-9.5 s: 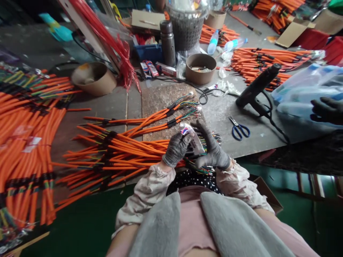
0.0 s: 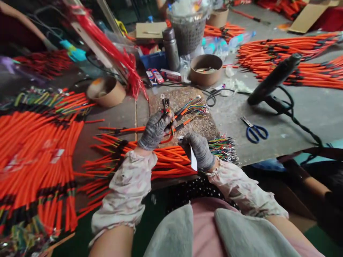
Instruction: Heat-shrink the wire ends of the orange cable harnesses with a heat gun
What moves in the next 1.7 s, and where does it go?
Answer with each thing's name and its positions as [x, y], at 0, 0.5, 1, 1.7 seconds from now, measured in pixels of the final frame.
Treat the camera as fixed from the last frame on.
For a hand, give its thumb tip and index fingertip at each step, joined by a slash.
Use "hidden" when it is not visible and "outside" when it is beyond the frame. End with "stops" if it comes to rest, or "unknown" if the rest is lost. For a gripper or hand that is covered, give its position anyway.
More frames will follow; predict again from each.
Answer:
white and purple glue tube: [191, 154] [183, 151] [201, 138] [203, 142]
orange cable harness: [167, 132] [164, 134] [160, 146] [157, 140]
left hand: [175, 113]/[172, 118] [171, 108]/[171, 114] [196, 172]/[203, 169] [159, 143]/[161, 140]
right hand: [182, 141]/[185, 145] [175, 137]/[175, 141] [183, 144]/[191, 143] [192, 142]/[191, 142]

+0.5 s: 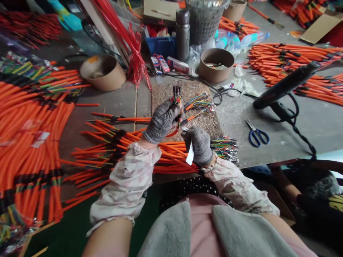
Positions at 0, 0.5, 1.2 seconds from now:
white and purple glue tube: [189, 149] [210, 137] [215, 142]
orange cable harness: [173, 128] [165, 141] [160, 134]
left hand: [186, 101]/[182, 108] [204, 172]/[210, 169] [159, 137]/[162, 134]
right hand: [182, 133]/[181, 137] [191, 142]/[198, 141] [205, 141]/[200, 141]

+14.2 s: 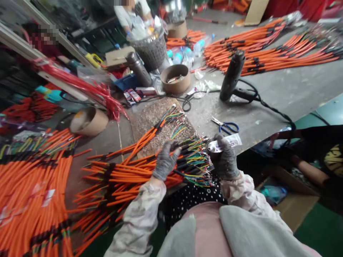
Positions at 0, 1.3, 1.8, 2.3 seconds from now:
white and purple glue tube: [226, 143] [155, 146] [152, 148] [156, 159]
orange cable harness: [153, 160] [127, 165] [121, 166] [122, 167]
right hand: [215, 136]/[213, 141] [145, 138]/[141, 146] [123, 160]/[140, 154] [135, 161]/[148, 159]

